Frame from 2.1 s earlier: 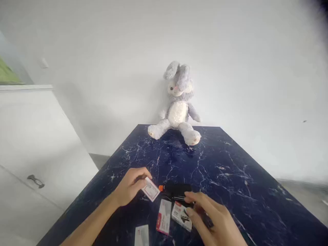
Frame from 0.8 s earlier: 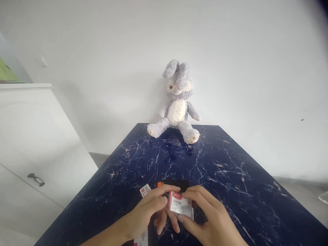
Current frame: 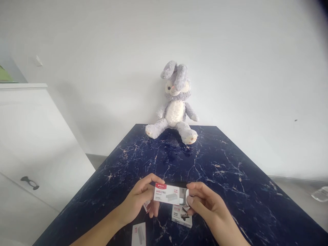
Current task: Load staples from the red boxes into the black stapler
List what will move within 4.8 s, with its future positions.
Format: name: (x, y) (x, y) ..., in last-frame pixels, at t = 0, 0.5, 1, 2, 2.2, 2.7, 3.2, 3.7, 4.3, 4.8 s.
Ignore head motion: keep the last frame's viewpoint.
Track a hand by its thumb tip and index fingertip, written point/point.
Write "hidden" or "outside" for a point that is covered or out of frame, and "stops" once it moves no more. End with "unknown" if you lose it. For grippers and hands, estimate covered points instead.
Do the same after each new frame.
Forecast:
red and white staple box: (168, 194) (171, 201) (167, 189) (174, 236) hidden hidden hidden hidden hidden hidden
silver strip of staples: hidden hidden (207, 181) (201, 177) (206, 177) (194, 188) (194, 192) stops
left hand: (157, 187)/(163, 187) (161, 194)/(168, 198) (157, 184)/(162, 184) (166, 215)/(172, 207) (155, 184)/(157, 190) (154, 180)/(156, 183) (156, 183)/(159, 186) (158, 183)/(160, 187) (157, 183)/(159, 187) (155, 184)/(159, 178)
right hand: (188, 195)/(186, 192) (189, 204)/(183, 203) (212, 185)/(207, 187) (200, 180)/(201, 178) (207, 174)/(210, 179) (194, 190)/(195, 190) (194, 195)/(192, 192) (194, 195)/(191, 191) (194, 195)/(191, 190) (205, 188)/(203, 186)

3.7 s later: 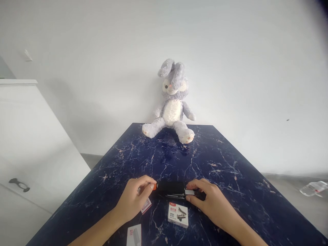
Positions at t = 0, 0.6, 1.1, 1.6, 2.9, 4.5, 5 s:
black stapler with orange button: (171, 189) (172, 189) (171, 189) (169, 187) (178, 197) stops
white box with staple remover picture: (178, 214) (178, 214) (178, 214) (178, 214) (159, 233) (166, 204) (166, 204)
small white staple box with red border: (146, 206) (146, 206) (146, 206) (146, 206) (146, 206) outside outside
left hand: (154, 184)/(157, 188) (153, 184)/(156, 188) (152, 185)/(156, 179) (156, 196)/(160, 176) outside/(179, 220) (117, 245)/(138, 221) (128, 235)/(137, 223)
right hand: (191, 195)/(188, 191) (191, 195)/(188, 190) (202, 188)/(200, 186) (191, 206)/(184, 176) (186, 221)/(190, 217) outside outside

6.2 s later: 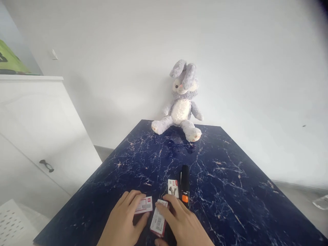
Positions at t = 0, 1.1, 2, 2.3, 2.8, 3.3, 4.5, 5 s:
red and white staple box: (159, 219) (159, 230) (161, 221) (161, 220) (160, 220) (160, 218) (168, 214) (174, 189)
white box with staple remover picture: (173, 188) (173, 188) (173, 188) (173, 188) (173, 188) (173, 188) (173, 188) (177, 172)
left hand: (145, 210)/(148, 198) (144, 209)/(148, 197) (145, 208)/(147, 195) (141, 215)/(148, 198) (144, 216)/(146, 192) (143, 214)/(147, 195) (165, 239)/(167, 192) (173, 203)/(173, 173)
right hand: (165, 240)/(156, 206) (157, 245)/(156, 217) (167, 237)/(158, 214) (168, 236)/(164, 218) (169, 236)/(162, 217) (169, 236)/(160, 214) (192, 180)/(191, 176) (189, 180)/(187, 172)

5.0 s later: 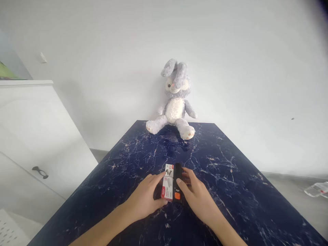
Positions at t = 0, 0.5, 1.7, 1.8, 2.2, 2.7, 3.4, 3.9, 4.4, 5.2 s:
black stapler with orange button: (177, 182) (178, 182) (177, 182) (177, 182) (178, 182) (236, 172) (256, 175) stops
red and white staple box: (167, 188) (168, 187) (168, 186) (168, 186) (169, 185) (228, 176) (245, 177) stops
white box with staple remover picture: (169, 171) (169, 170) (168, 170) (169, 171) (169, 170) (220, 162) (233, 163) stops
left hand: (166, 202)/(166, 172) (167, 203)/(169, 172) (165, 202)/(166, 169) (165, 201)/(167, 169) (170, 202)/(165, 165) (234, 193)/(224, 164) (193, 162)/(193, 150) (171, 157)/(175, 157) stops
right hand: (181, 178)/(179, 170) (180, 180)/(179, 168) (179, 180)/(178, 167) (179, 179)/(178, 168) (181, 178)/(177, 168) (242, 170)/(234, 165) (308, 168)/(295, 168) (183, 164)/(184, 167) (183, 163)/(183, 166) (184, 163)/(180, 155)

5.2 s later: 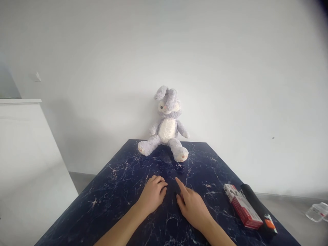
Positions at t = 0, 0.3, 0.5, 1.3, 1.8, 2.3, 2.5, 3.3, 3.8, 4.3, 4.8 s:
black stapler with orange button: (258, 208) (258, 208) (258, 208) (258, 208) (258, 208) (258, 208) (257, 206) (189, 192) (125, 189) (127, 188) (128, 189)
red and white staple box: (247, 212) (247, 212) (247, 212) (247, 212) (247, 212) (247, 212) (246, 211) (181, 198) (149, 195) (117, 192) (119, 191)
white box with staple remover picture: (232, 191) (232, 191) (232, 191) (232, 191) (232, 191) (232, 191) (232, 191) (175, 179) (141, 172) (132, 172) (134, 170)
left hand: (165, 187)/(170, 185) (165, 186)/(170, 186) (165, 186)/(170, 186) (166, 186)/(171, 186) (162, 183)/(169, 176) (136, 191)/(139, 177) (143, 198)/(147, 182) (145, 201)/(153, 190) (117, 177)/(122, 173) (119, 189)/(120, 175) (119, 184)/(123, 178)
right hand: (180, 194)/(175, 183) (180, 194)/(174, 191) (180, 194)/(174, 192) (180, 194)/(174, 192) (181, 191)/(178, 194) (256, 181)/(255, 185) (244, 186)/(248, 199) (183, 180)/(189, 192) (133, 172)/(136, 180) (141, 180)/(138, 170) (141, 182)/(135, 172)

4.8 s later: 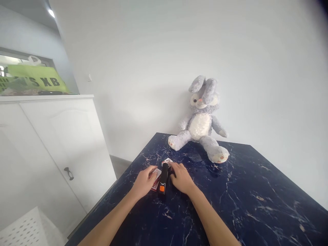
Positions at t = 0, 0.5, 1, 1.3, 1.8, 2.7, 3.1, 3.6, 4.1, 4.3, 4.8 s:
black stapler with orange button: (163, 178) (163, 177) (163, 177) (164, 179) (164, 179) (166, 184) (169, 181) stops
red and white staple box: (156, 178) (155, 173) (156, 174) (155, 178) (152, 165) (154, 168) (151, 172) (154, 176) (153, 175) (153, 175) (148, 172)
white box with staple remover picture: (167, 162) (161, 162) (160, 165) stops
left hand: (156, 171)/(159, 167) (166, 191)/(164, 173) (164, 190)/(163, 171) (158, 177)/(158, 177) (154, 168)/(155, 162) (150, 170)/(152, 169) (154, 171)/(155, 168) (156, 179)/(159, 172) (156, 181)/(158, 173) (156, 180)/(158, 172) (150, 172)/(149, 171)

